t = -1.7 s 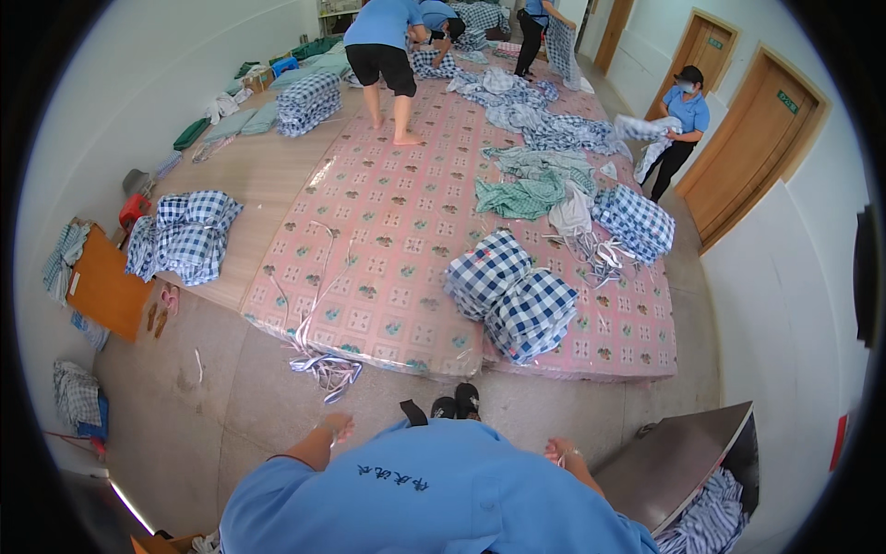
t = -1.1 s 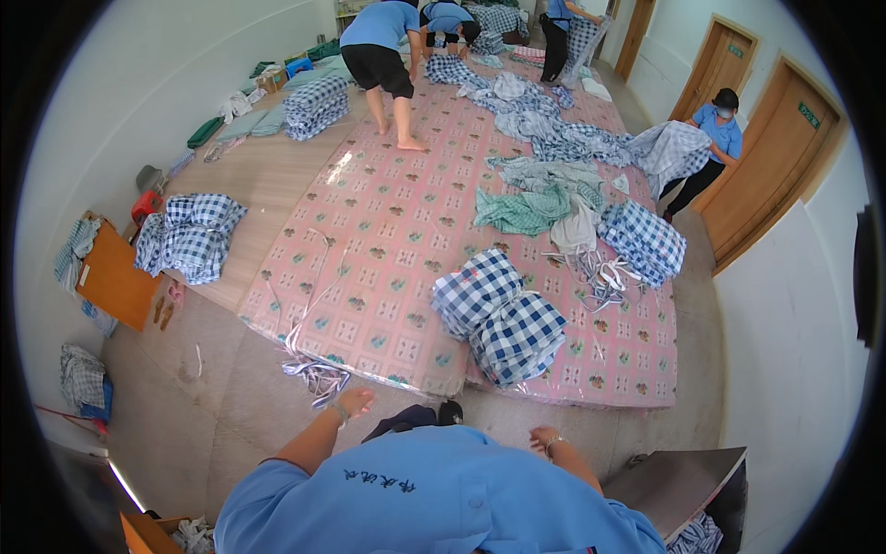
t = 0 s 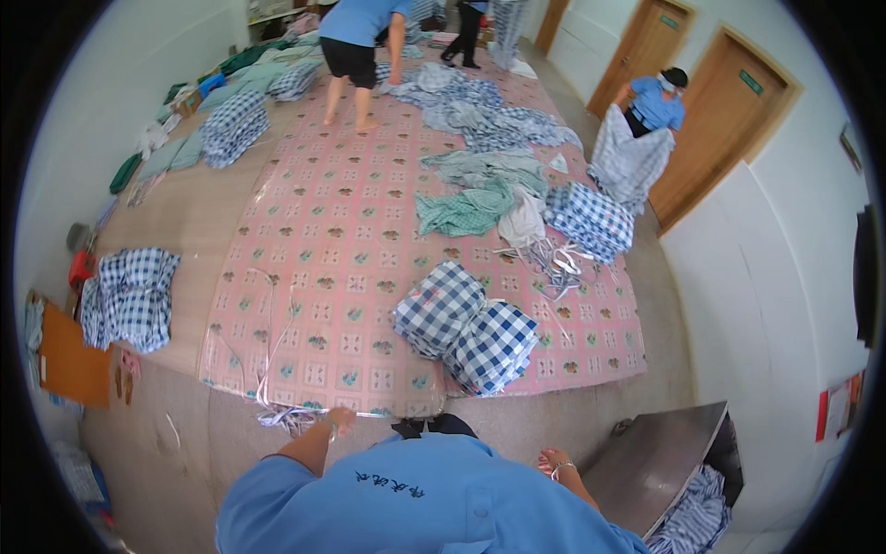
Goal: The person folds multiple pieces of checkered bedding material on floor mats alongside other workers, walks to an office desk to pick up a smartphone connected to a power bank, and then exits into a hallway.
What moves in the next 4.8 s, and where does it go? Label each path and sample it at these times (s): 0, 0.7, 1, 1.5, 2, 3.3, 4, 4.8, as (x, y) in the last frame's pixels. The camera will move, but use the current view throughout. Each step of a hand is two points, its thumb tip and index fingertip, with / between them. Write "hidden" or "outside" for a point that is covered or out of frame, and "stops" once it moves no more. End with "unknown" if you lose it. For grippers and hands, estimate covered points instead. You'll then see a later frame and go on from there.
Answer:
left hand: (351, 415)/(355, 418) (502, 376)/(496, 377) (582, 405)/(576, 403) (586, 357)/(577, 360) (678, 349)/(671, 351) (691, 245)/(689, 249) (686, 249)/(682, 252) (666, 235)/(665, 240)
right hand: (543, 450)/(539, 453) (598, 496)/(594, 497) (630, 494)/(625, 495) (692, 440)/(691, 440) (724, 413)/(725, 412) (731, 331)/(728, 333) (725, 285)/(724, 288) (709, 259)/(708, 262)

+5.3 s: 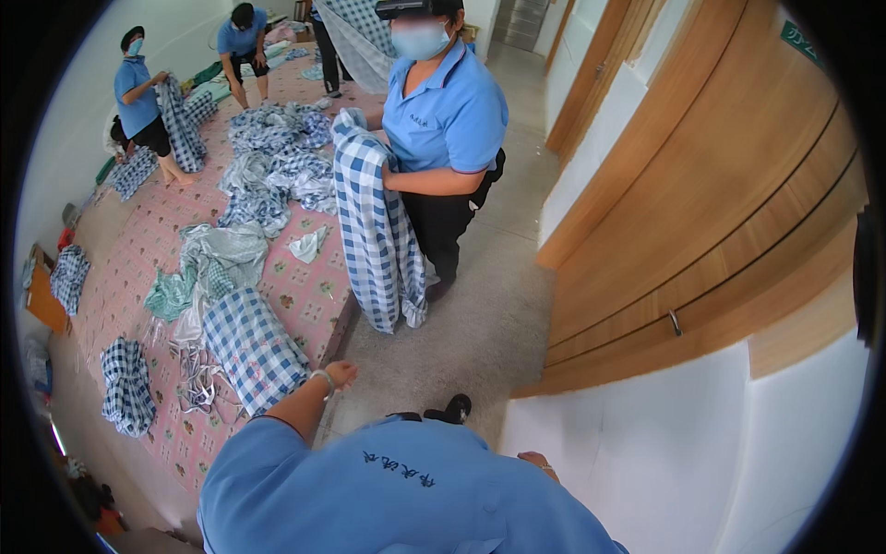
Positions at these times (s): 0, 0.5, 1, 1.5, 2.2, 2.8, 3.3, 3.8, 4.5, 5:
left hand: (355, 371)/(355, 377) (394, 355)/(392, 358) (395, 338)/(393, 346) (421, 316)/(420, 325) (466, 220)/(464, 227) (446, 153)/(444, 159) (459, 163)/(457, 167) (473, 124)/(470, 130) (468, 88)/(467, 92) (472, 78)/(472, 82)
right hand: (521, 452)/(520, 453) (537, 367)/(534, 371) (558, 358)/(557, 363) (565, 279)/(565, 286) (558, 227)/(558, 232) (552, 163)/(551, 168) (556, 172)/(555, 177) (533, 123)/(532, 126) (540, 127)/(540, 129) (544, 100)/(543, 102)

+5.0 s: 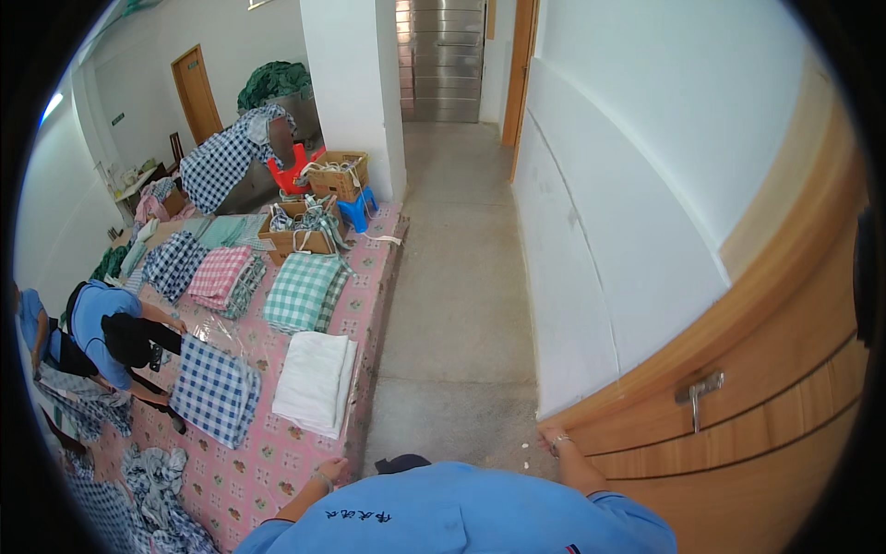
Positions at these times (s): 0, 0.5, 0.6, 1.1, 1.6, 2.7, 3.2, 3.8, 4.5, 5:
wooden door with black stripes and silver lever handle: (521, 76) (521, 76) (521, 76) (521, 76) (521, 76) (521, 76) (521, 76) (521, 76) (521, 76) (566, 64)
left hand: (347, 461)/(350, 466) (349, 369)/(353, 373) (352, 340)/(354, 344) (398, 278)/(396, 282) (406, 232)/(405, 238) (432, 153)/(431, 158) (427, 143)/(426, 146) (468, 118)/(468, 120) (469, 104)/(468, 106) (481, 105)/(480, 108)
right hand: (539, 431)/(538, 437) (534, 388)/(534, 395) (540, 364)/(536, 370) (540, 292)/(538, 299) (521, 222)/(520, 227) (511, 145)/(510, 148) (516, 145)/(515, 149) (516, 98)/(516, 101) (525, 73)/(529, 74) (524, 76)/(527, 78)

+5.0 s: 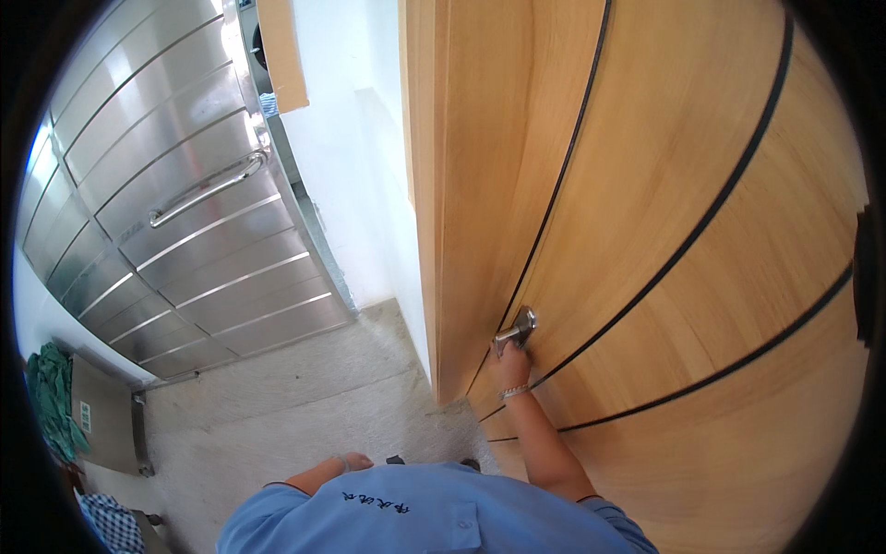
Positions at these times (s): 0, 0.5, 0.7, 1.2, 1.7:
wooden door with black stripes and silver lever handle: (692, 298) (701, 282) (714, 289) (734, 307) (724, 366)
left hand: (368, 468)/(368, 462) (392, 433)/(390, 435) (397, 446)/(395, 449) (352, 443)/(352, 445) (242, 232)/(241, 224)
right hand: (489, 346)/(501, 354) (548, 314)/(552, 322) (587, 304)/(591, 309) (649, 305)/(654, 302) (610, 334)/(619, 328)

